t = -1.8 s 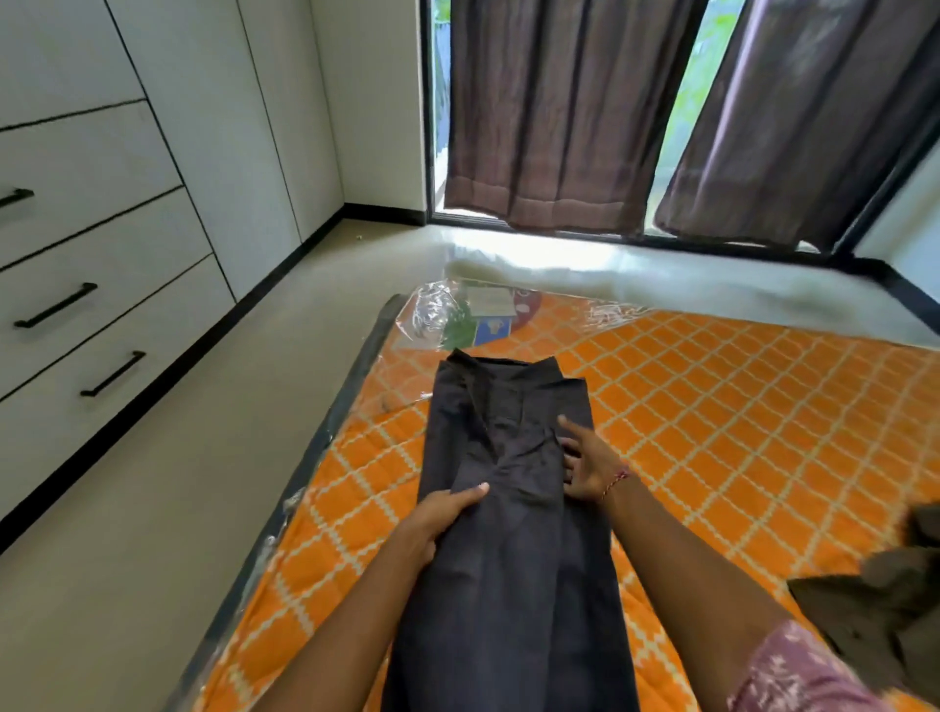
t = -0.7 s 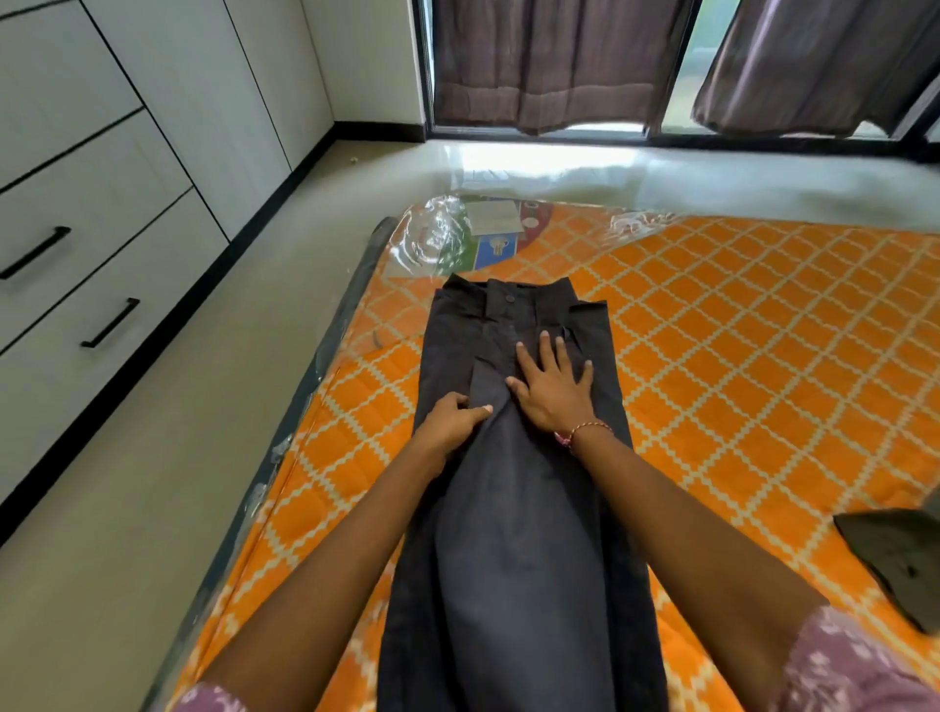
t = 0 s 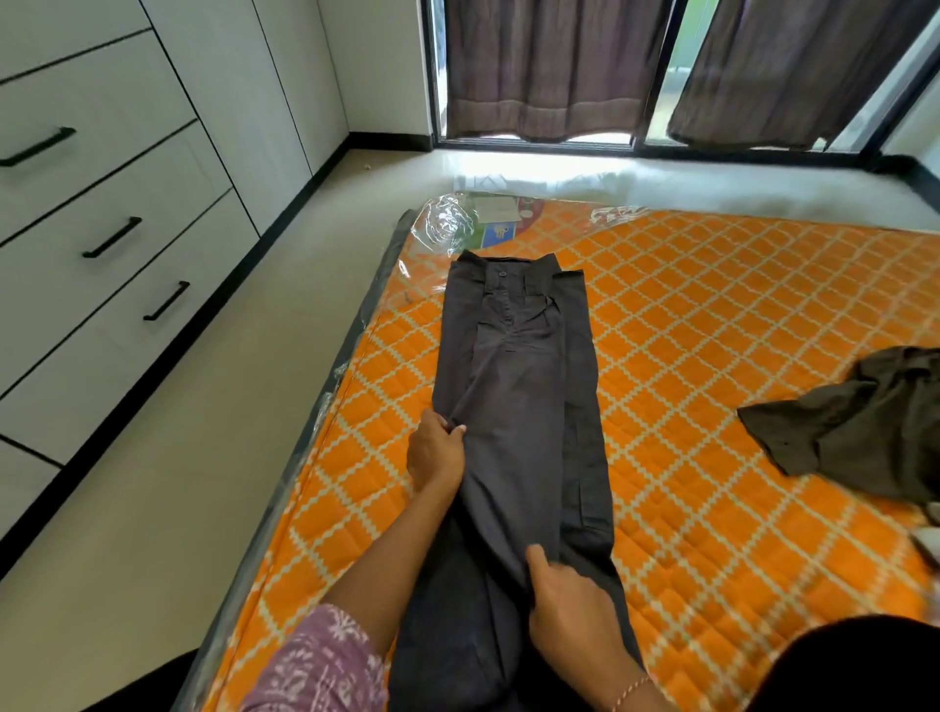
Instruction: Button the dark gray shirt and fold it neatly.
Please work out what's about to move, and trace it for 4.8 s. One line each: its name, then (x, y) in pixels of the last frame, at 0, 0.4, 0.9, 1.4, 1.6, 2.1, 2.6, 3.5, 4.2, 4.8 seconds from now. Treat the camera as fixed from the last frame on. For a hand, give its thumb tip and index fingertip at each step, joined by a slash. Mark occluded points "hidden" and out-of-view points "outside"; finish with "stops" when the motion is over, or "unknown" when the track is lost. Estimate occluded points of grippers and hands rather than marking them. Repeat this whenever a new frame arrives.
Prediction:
dark gray shirt: (517, 462) (516, 473) (515, 490) (515, 443) (513, 414) (516, 379) (519, 511) (513, 504) (516, 500) (516, 541)
left hand: (461, 420)/(443, 423) (510, 510)/(490, 476) (507, 508)/(480, 475) (496, 350)/(443, 329) (474, 304)/(449, 309) (465, 278)/(465, 269) (432, 464)/(445, 463) (444, 377)/(437, 386) (474, 356)/(438, 348) (528, 499)/(496, 451)
right hand: (538, 592)/(533, 549) (501, 582)/(510, 528) (516, 529)/(525, 500) (528, 360)/(562, 325) (543, 308)/(584, 302) (560, 276)/(562, 268) (615, 478)/(583, 464) (481, 460)/(499, 393) (504, 423)/(513, 380) (505, 493)/(536, 432)

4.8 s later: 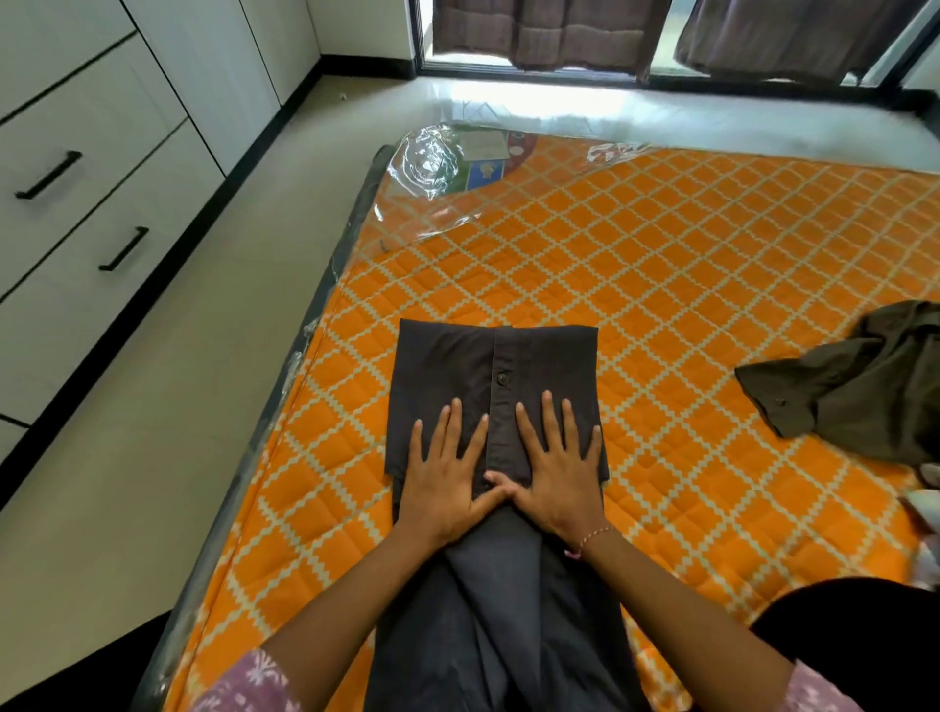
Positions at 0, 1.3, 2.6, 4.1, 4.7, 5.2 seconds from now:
dark gray shirt: (499, 506) (507, 470) (499, 470) (503, 467) (496, 455) (505, 457)
left hand: (512, 465)/(480, 413) (446, 484)/(451, 477) (578, 504)/(564, 455) (539, 434)/(497, 384) (430, 402)/(404, 355) (428, 476)/(410, 474)

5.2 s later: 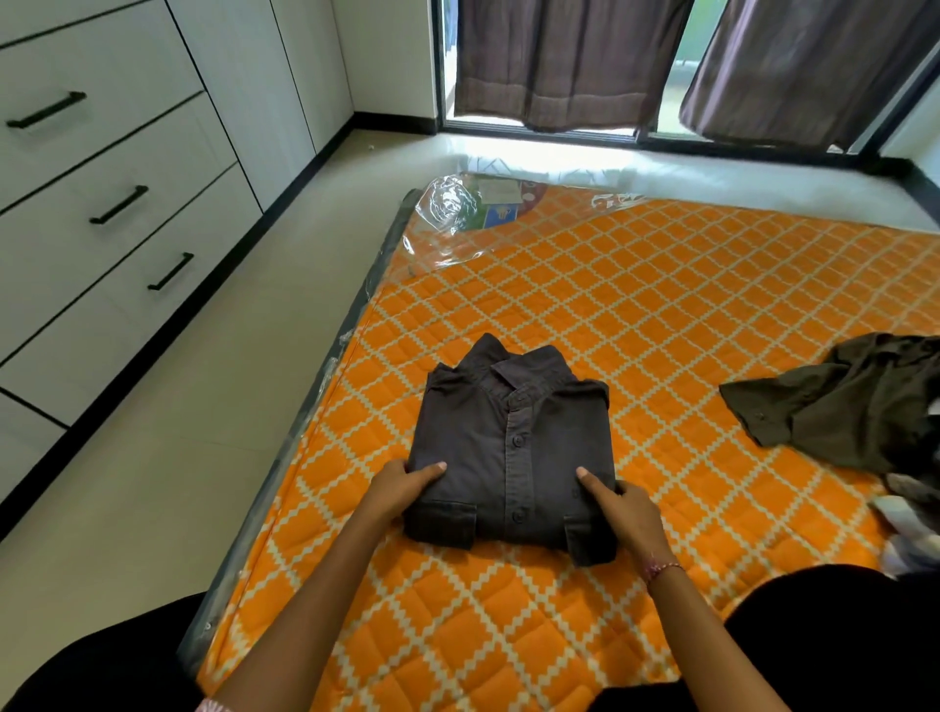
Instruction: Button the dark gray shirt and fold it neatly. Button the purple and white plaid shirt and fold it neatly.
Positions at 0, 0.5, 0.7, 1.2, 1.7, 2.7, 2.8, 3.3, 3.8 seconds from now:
dark gray shirt: (514, 452) (508, 393) (496, 302) (485, 204) stops
purple and white plaid shirt: (911, 526) (911, 526) (911, 526) (911, 526) (911, 526) (911, 526) outside outside (852, 342)
left hand: (447, 464)/(429, 466) (458, 424)/(441, 381) (456, 324)/(439, 290) (437, 219)/(424, 208) (429, 224)/(411, 209) (937, 371)/(919, 318) outside outside (830, 165)/(883, 168)
right hand: (576, 472)/(584, 490) (548, 429)/(560, 405) (537, 329)/(545, 307) (514, 222)/(520, 208) (541, 232)/(556, 225) outside outside outside/(929, 342) (874, 376)/outside

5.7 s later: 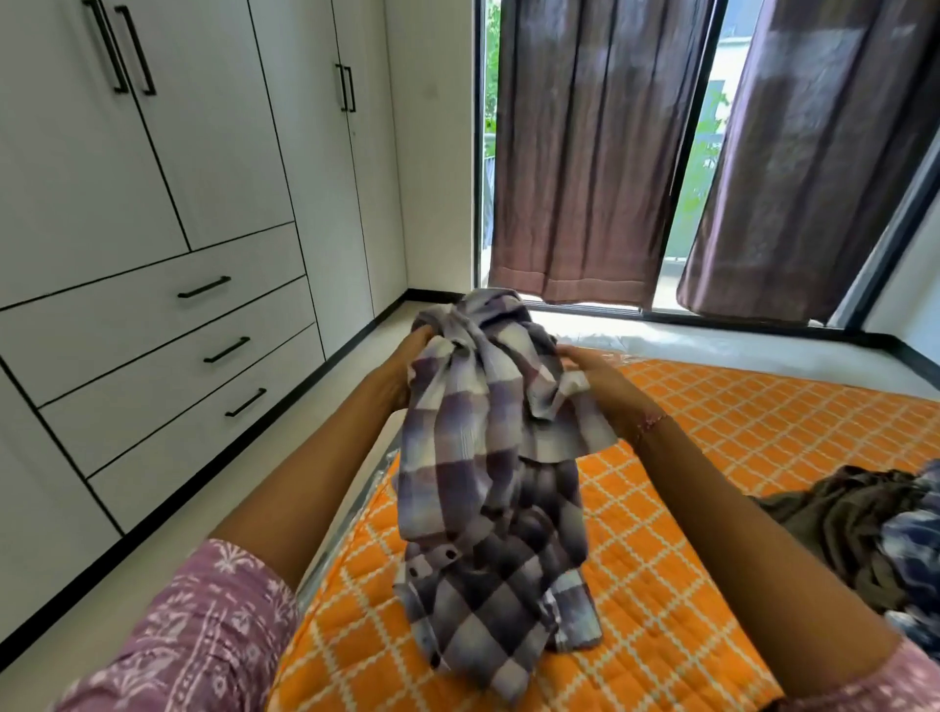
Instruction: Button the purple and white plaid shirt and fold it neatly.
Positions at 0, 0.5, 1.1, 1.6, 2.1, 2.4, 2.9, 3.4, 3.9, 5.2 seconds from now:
purple and white plaid shirt: (492, 484) (507, 475) (530, 474) (544, 480) (548, 506) (556, 486) (608, 483) (586, 519) (601, 499) (591, 471)
left hand: (441, 325)/(449, 341) (459, 282)/(481, 292) (490, 334)/(477, 318) (535, 354)/(534, 356) (556, 276)/(576, 296) (513, 378)/(501, 340) (511, 332)/(511, 352) (570, 254)/(573, 261) (616, 334)/(601, 319) (543, 331)/(542, 343)
right hand: (543, 394)/(531, 362) (486, 373)/(499, 327) (551, 254)/(538, 279) (567, 308)/(603, 319) (562, 292)/(555, 311) (597, 297)/(591, 273) (713, 293)/(713, 301) (585, 287)/(578, 285) (679, 256)/(669, 256) (676, 236)/(662, 244)

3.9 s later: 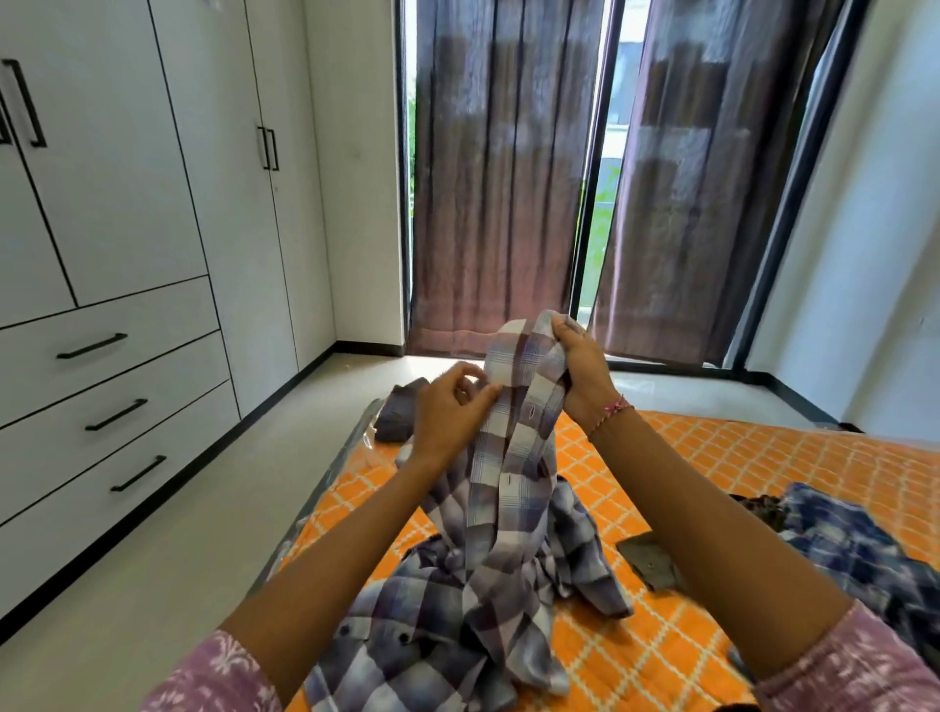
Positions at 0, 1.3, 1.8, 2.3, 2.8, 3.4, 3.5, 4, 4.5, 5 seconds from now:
purple and white plaid shirt: (492, 551) (487, 523) (480, 473) (481, 394) (461, 460) (452, 514) (443, 540) (436, 564) (427, 698) outside
left hand: (503, 388)/(489, 375) (442, 387)/(444, 397) (438, 235)/(444, 242) (417, 119)/(431, 120) (459, 264)/(459, 269) (449, 414)/(437, 390) (449, 491)/(434, 461) (448, 601)/(422, 563) outside/(395, 704) (427, 608)/(429, 608)
right hand: (552, 318)/(543, 318) (550, 300)/(541, 306) (579, 269)/(580, 271) (583, 104)/(561, 102) (566, 265)/(566, 274) (470, 411)/(476, 400) (456, 487)/(472, 467) (455, 588)/(479, 554) outside/(474, 679) (447, 607)/(461, 591)

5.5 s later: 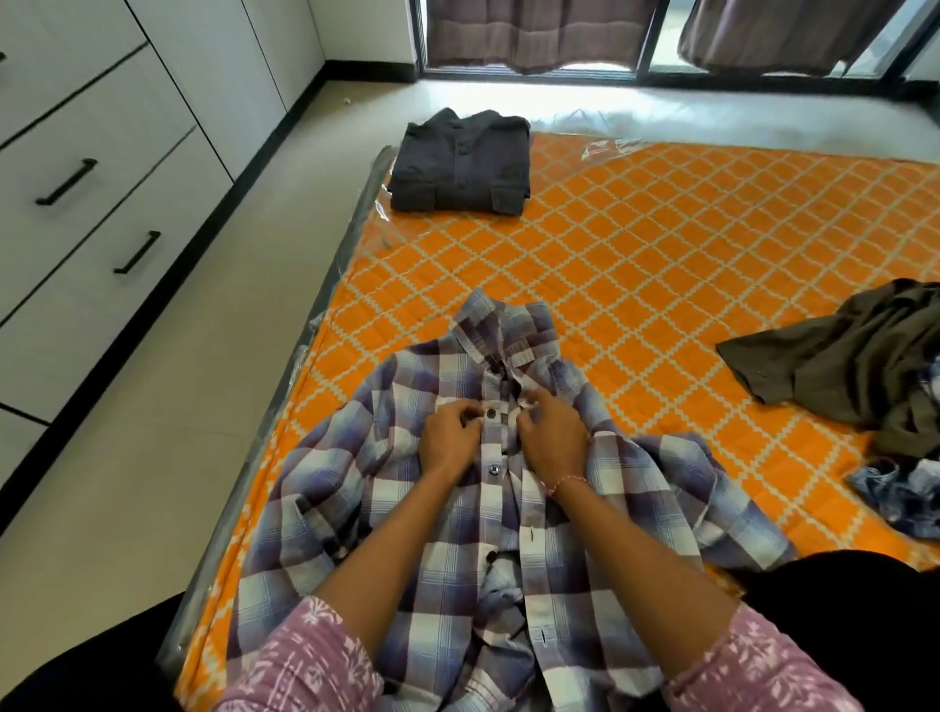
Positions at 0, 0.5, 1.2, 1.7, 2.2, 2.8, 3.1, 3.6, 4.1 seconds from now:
purple and white plaid shirt: (492, 521) (497, 522) (495, 535) (493, 545) (497, 546) (496, 548) (496, 552) (499, 553) (491, 552)
left hand: (479, 419)/(485, 412) (487, 400)/(492, 406) (486, 394)/(492, 399) (493, 399)/(500, 409) (499, 399)/(508, 412) (502, 416)/(504, 416) (499, 414)/(499, 419) (503, 395)/(506, 419) (500, 407)/(495, 415)
right hand: (526, 407)/(526, 390) (550, 406)/(540, 411) (506, 392)/(506, 401) (514, 401)/(504, 401) (515, 404)/(508, 405) (510, 415)/(511, 413) (513, 415)/(507, 413) (520, 399)/(514, 405) (526, 359)/(526, 360)

